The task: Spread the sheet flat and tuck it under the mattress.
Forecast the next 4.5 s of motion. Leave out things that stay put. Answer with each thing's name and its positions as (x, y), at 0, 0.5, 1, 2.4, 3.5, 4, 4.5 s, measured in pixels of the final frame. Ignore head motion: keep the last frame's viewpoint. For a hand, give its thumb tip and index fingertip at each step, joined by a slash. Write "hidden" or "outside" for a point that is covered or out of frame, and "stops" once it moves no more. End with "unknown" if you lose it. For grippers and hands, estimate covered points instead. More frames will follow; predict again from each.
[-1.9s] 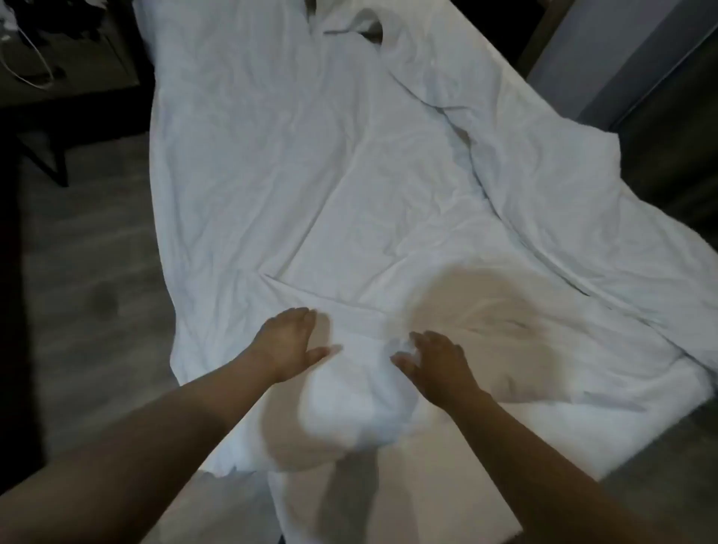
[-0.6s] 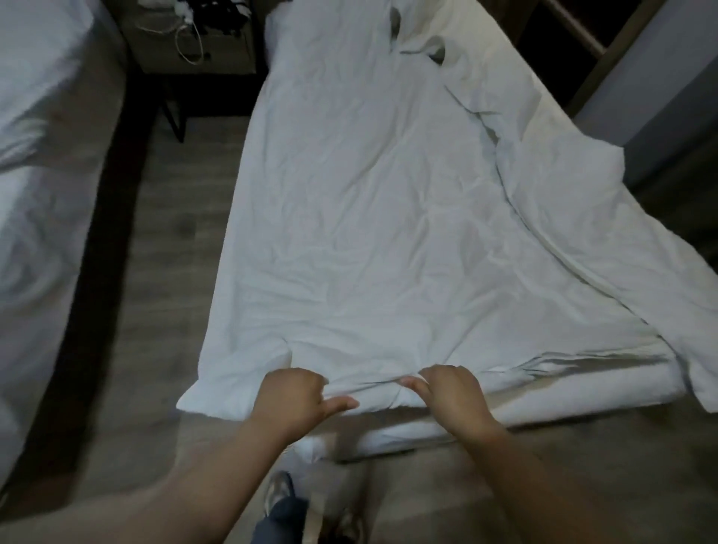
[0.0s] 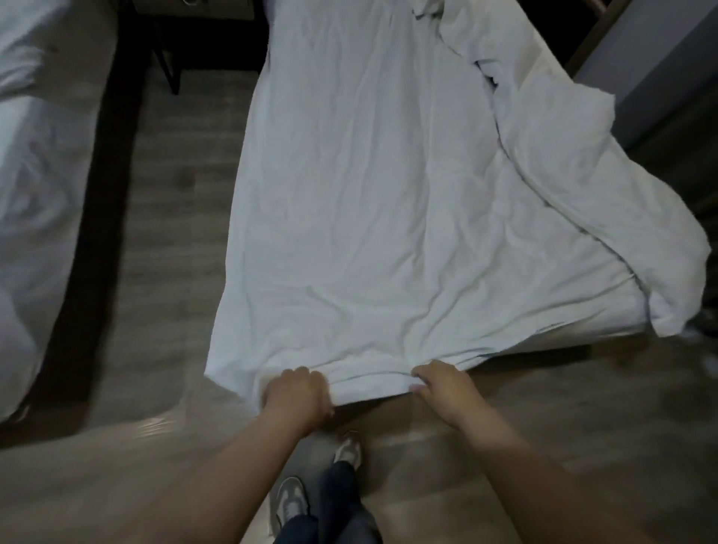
white duvet sheet: (409, 179) (424, 167) (424, 167) (424, 167) (424, 167) (424, 167) (578, 174)
left hand: (335, 406)/(315, 381) (347, 409)/(337, 381) (506, 416)/(491, 383) outside outside outside/(704, 189) (702, 200)/(661, 198)
right hand: (405, 380)/(415, 376) (457, 438)/(466, 417) (620, 477)/(633, 460) outside outside outside (698, 217)/(681, 225)

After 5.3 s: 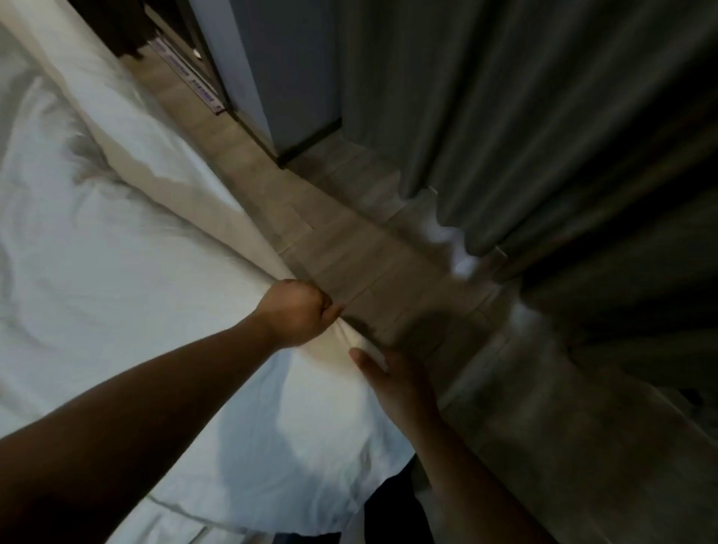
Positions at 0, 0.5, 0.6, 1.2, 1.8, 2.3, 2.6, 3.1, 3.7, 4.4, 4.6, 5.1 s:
white duvet sheet: (129, 286) (146, 357) (171, 360) outside stops
left hand: (343, 297)/(321, 316) (438, 329)/(401, 360) (492, 342)/(447, 367) (381, 391)/(363, 389) (270, 526)/(258, 497) (181, 481)/(176, 469) (138, 503)/(134, 491) (258, 408)/(242, 409) (242, 451)/(228, 454) (311, 448)/(314, 460) (324, 496)/(330, 503) (328, 533)/(341, 531)
right hand: (353, 350)/(363, 373) (470, 420)/(476, 447) (530, 424)/(525, 453) (464, 439)/(472, 423) (404, 495)/(404, 455) (286, 400)/(292, 362) (241, 395)/(247, 357) (319, 299)/(312, 280) (311, 314)/(294, 289) (248, 303)/(220, 302) (239, 364)/(211, 365) (233, 466)/(208, 465)

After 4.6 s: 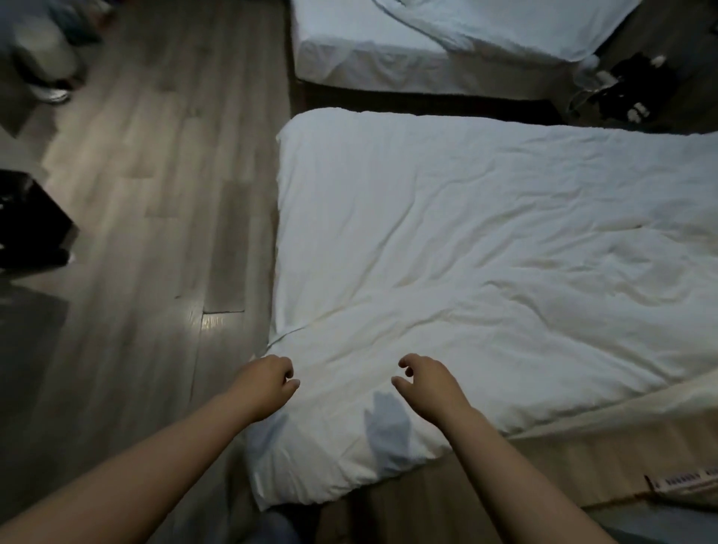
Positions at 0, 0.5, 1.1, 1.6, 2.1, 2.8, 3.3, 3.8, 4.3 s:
white duvet sheet: (477, 269) (477, 269) (477, 269) (414, 260) (430, 258) (386, 256) (368, 251) stops
left hand: (299, 374)/(291, 374) (272, 363)/(266, 370) (279, 359)/(266, 350) (296, 349)/(288, 356) (345, 290)/(341, 293) (260, 321)/(251, 342) (245, 342)/(250, 358) (259, 341)/(270, 371) (246, 352)/(247, 368)
right hand: (394, 371)/(401, 355) (341, 337)/(349, 325) (315, 330)/(322, 305) (333, 327)/(357, 328) (399, 279)/(417, 296) (300, 293)/(319, 275) (276, 287)/(286, 284) (271, 289)/(283, 277) (283, 279)/(302, 285)

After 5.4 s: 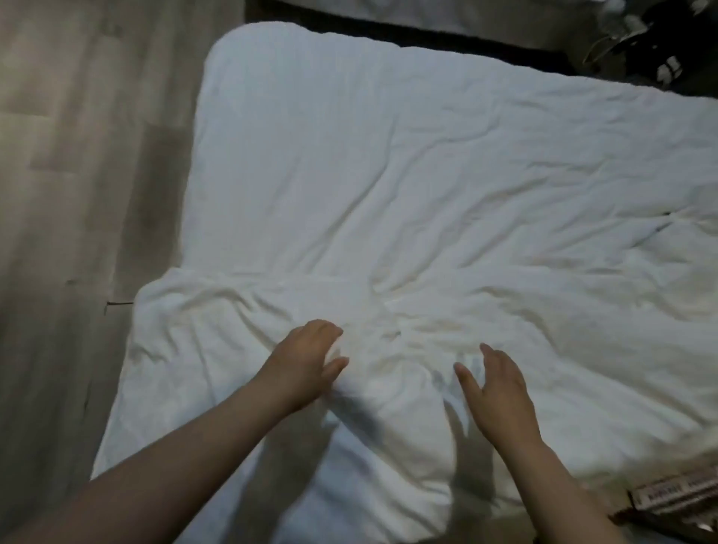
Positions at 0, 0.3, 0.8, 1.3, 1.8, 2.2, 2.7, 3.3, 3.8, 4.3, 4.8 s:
white duvet sheet: (438, 247) (438, 247) (440, 248) (452, 249) (572, 204) stops
left hand: (352, 354)/(341, 331) (396, 333)/(380, 291) (381, 322)/(354, 313) (403, 306)/(389, 271) (518, 341)/(507, 314) outside/(711, 384) outside outside outside outside outside
right hand: (459, 366)/(485, 345) (466, 337)/(479, 309) (469, 306)/(485, 313) (502, 305)/(522, 287) (611, 377)/(617, 369) outside outside outside outside outside outside

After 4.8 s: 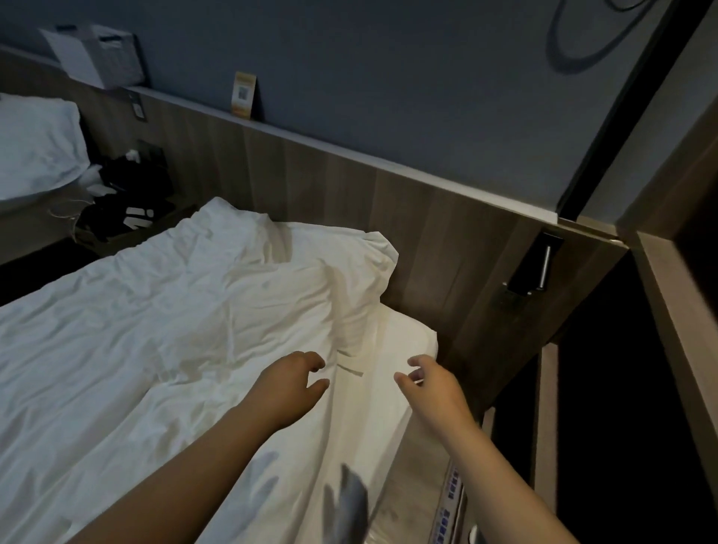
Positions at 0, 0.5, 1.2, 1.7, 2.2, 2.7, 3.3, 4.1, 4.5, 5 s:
white duvet sheet: (163, 359) (163, 359) (163, 359) (124, 380) (192, 333) (263, 296) (283, 317) (244, 340) (234, 348) (247, 327)
left hand: (328, 374)/(325, 357) (325, 311)/(320, 304) (298, 277)/(290, 275) (288, 274)/(278, 271) (320, 269)/(317, 249) (391, 236)/(391, 237) (410, 270)/(408, 274) (372, 297)/(346, 301) (342, 311)/(339, 308) (357, 259)/(357, 251)
right hand: (397, 368)/(409, 356) (377, 306)/(384, 301) (332, 262)/(337, 262) (302, 277)/(310, 269) (370, 277)/(386, 280) (445, 272)/(453, 286) (457, 300)/(467, 313) (392, 317)/(391, 308) (375, 326)/(383, 318) (401, 276)/(407, 286)

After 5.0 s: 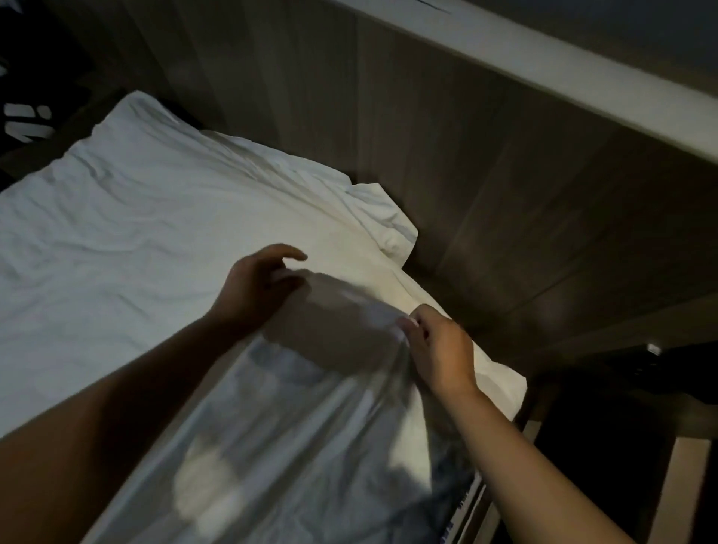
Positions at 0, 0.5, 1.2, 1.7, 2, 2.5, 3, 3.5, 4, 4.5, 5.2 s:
white duvet sheet: (202, 297) (215, 296) (222, 292) (223, 297) (226, 299) (154, 390) (154, 390) (154, 390) (110, 429) (106, 442) outside
left hand: (301, 279)/(304, 260) (347, 303)/(338, 335) (351, 274)/(331, 273) (354, 260)/(344, 262) (345, 268)/(327, 267) (272, 345)/(244, 322) (124, 500)/(105, 484) outside outside outside/(47, 535) outside
right hand: (402, 314)/(413, 333) (378, 379)/(389, 370) (413, 340)/(436, 318) (439, 339)/(462, 328) (454, 347)/(482, 352) (394, 368)/(414, 342) (251, 436)/(256, 395) (147, 484)/(150, 450) (142, 453)/(169, 440) (157, 458)/(169, 433) outside

